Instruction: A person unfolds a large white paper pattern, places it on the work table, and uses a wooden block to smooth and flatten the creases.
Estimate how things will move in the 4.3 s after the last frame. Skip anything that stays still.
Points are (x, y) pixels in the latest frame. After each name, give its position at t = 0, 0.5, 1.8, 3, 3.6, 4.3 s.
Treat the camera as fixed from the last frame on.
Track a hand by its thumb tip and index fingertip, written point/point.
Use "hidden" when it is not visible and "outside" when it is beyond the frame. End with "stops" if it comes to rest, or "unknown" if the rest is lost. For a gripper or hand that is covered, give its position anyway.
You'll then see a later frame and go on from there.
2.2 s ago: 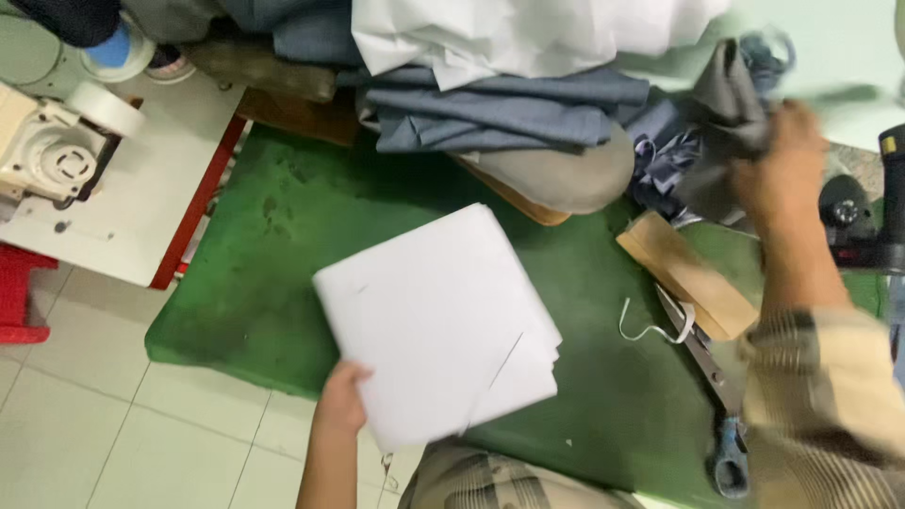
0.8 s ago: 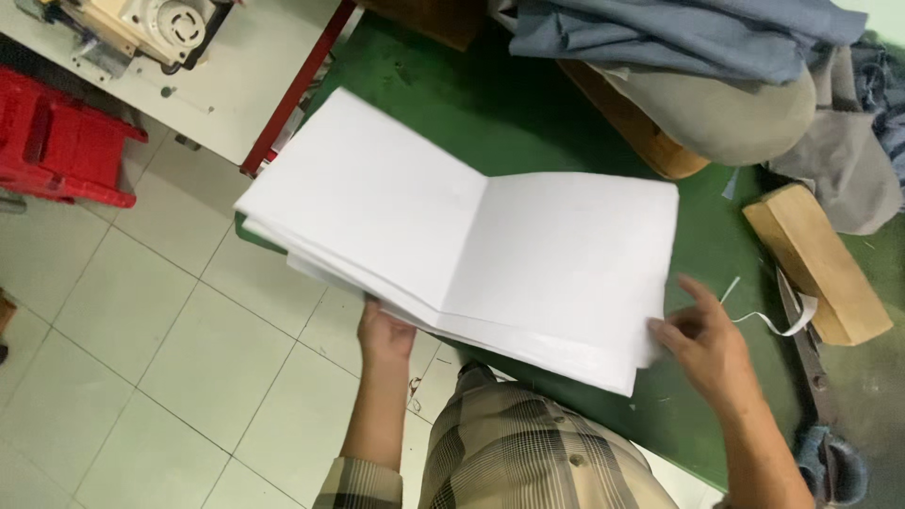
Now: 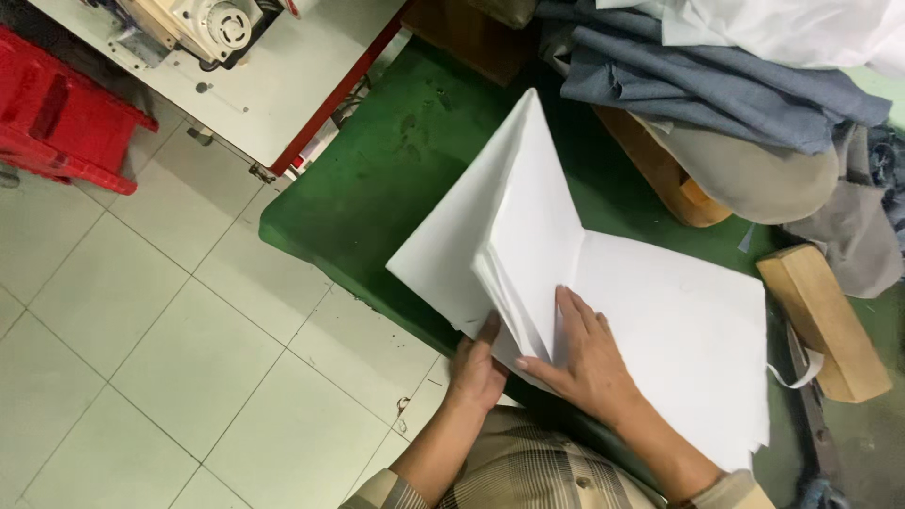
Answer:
large white paper pattern: (573, 290) (556, 246) (589, 255) (626, 137) (674, 143) (691, 203)
left hand: (494, 319)/(500, 304) (437, 282)/(440, 272) (451, 214)/(422, 195) (244, 31)/(222, 42) (297, 48)/(292, 50) (574, 176)/(469, 125)
right hand: (521, 370)/(563, 295) (694, 278)/(689, 269) (765, 290)/(755, 289) outside outside (800, 395)/(820, 396)

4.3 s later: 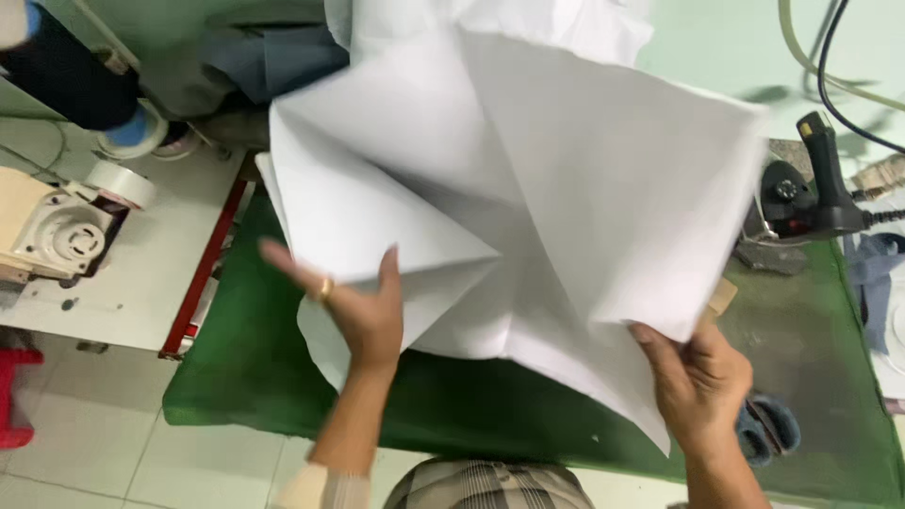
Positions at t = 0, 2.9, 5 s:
large white paper pattern: (502, 233) (467, 281) hidden
bunch of grey and blue fabric scraps: (651, 173) (651, 173) (719, 115)
left hand: (394, 258)/(280, 264) (350, 336)/(306, 287) unknown
right hand: (643, 338)/(656, 332) (597, 338)/(703, 311) (649, 212)/(657, 196)

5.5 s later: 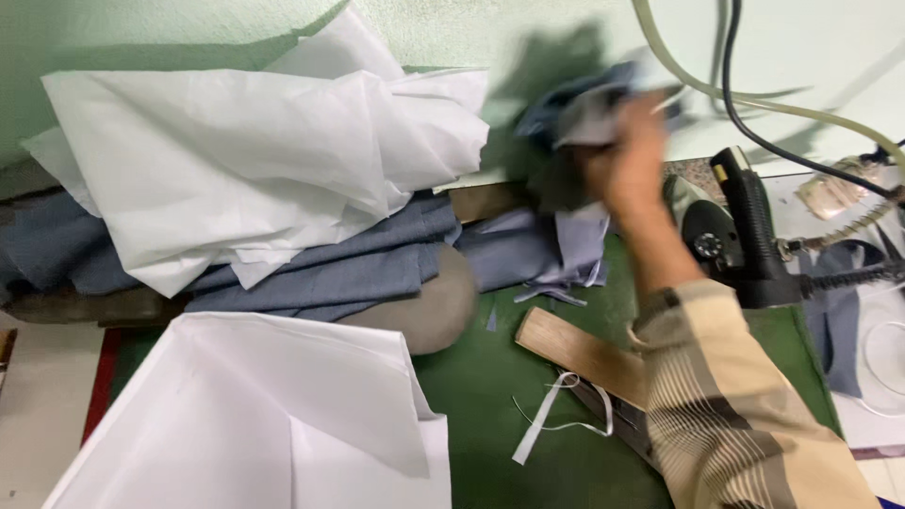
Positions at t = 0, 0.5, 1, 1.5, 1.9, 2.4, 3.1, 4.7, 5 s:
large white paper pattern: hidden (304, 467) (285, 467) (292, 440) (289, 456) (307, 403) (205, 442) outside outside
bunch of grey and blue fabric scraps: (594, 130) (559, 236) stops
right hand: (583, 122)/(607, 103) (507, 432)/(512, 388) (428, 454)/(431, 423) (451, 437)/(439, 417) (499, 333)/(519, 343) (477, 461)/(523, 430) (456, 470)/(476, 435) outside outside

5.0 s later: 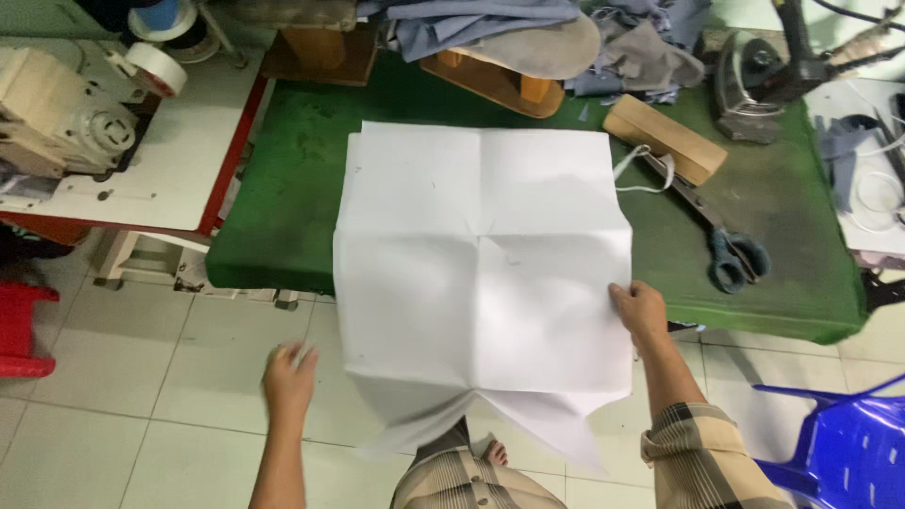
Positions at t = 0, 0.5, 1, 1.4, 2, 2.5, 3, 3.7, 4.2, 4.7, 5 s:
large white paper pattern: (481, 276) (479, 261) (475, 233) (468, 233) (467, 226) (469, 230) (482, 241) (480, 233) (479, 238) (477, 231) (476, 229)
left hand: (315, 358)/(303, 351) (382, 244)/(345, 227) (391, 222)/(352, 200) (367, 221)/(322, 211) (359, 212)/(355, 211) (366, 200)/(361, 201) (374, 199)/(353, 205) (375, 200)/(351, 190) (402, 207)/(394, 199) (448, 212)/(402, 193) (448, 213)/(403, 192)
right hand: (612, 291)/(622, 309) (604, 326)/(605, 329) (592, 263)/(622, 272) (570, 230)/(614, 208) (538, 214)/(543, 188) (490, 204)/(507, 186) (503, 197)/(521, 197) (510, 199)/(526, 199) (509, 202)/(526, 200) (557, 205)/(583, 195) (500, 241)/(507, 222)

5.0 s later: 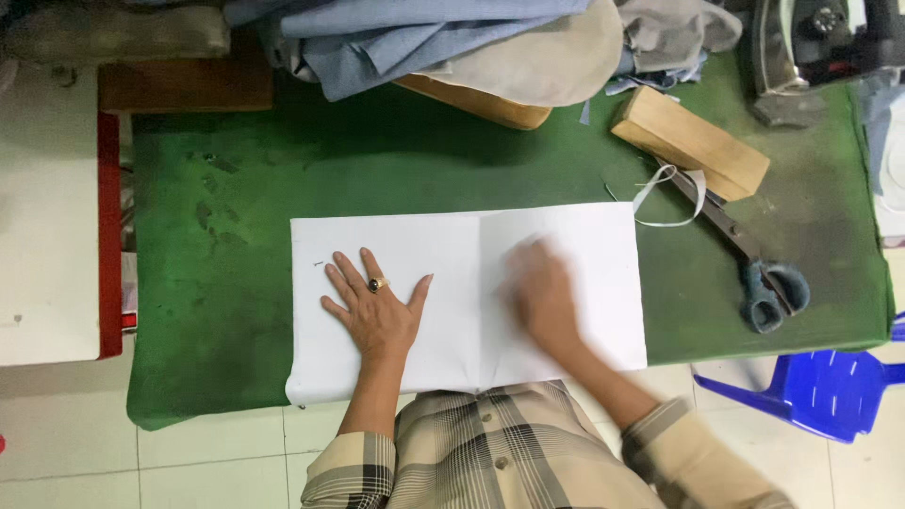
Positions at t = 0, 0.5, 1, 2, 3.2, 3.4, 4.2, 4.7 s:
left hand: (431, 286)/(364, 260) (431, 288)/(362, 260) (428, 284)/(360, 256) (422, 279)/(360, 254) (332, 387)/(302, 406) (324, 397)/(302, 423) (323, 314)/(302, 300) (313, 266)/(308, 271)
right hand: (501, 310)/(506, 281) (504, 356)/(523, 303) (552, 305)/(586, 264) (533, 298)/(573, 254) (553, 298)/(601, 242) stops

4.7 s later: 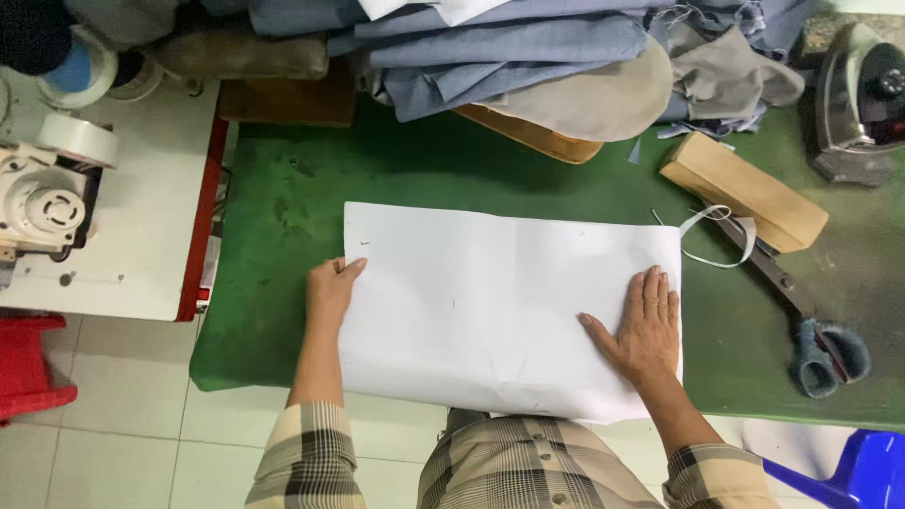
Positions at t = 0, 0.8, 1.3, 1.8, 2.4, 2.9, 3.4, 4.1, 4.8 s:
blue-handled tailor's scissors: (789, 294) (789, 294) (789, 294) (789, 294) (789, 294) (789, 294) (791, 287) (842, 283) (842, 283)
left hand: (363, 267)/(359, 270) (371, 271)/(359, 272) (373, 266)/(359, 266) (428, 279)/(406, 258) (552, 344)/(532, 292) stops
right hand: (583, 322)/(638, 282) (467, 326)/(487, 271) (552, 289)/(596, 252) (550, 288)/(595, 249) (555, 365)/(586, 322) (563, 333)/(591, 295) (751, 288)/(788, 264) (575, 322)/(604, 274) (608, 290)/(658, 254)

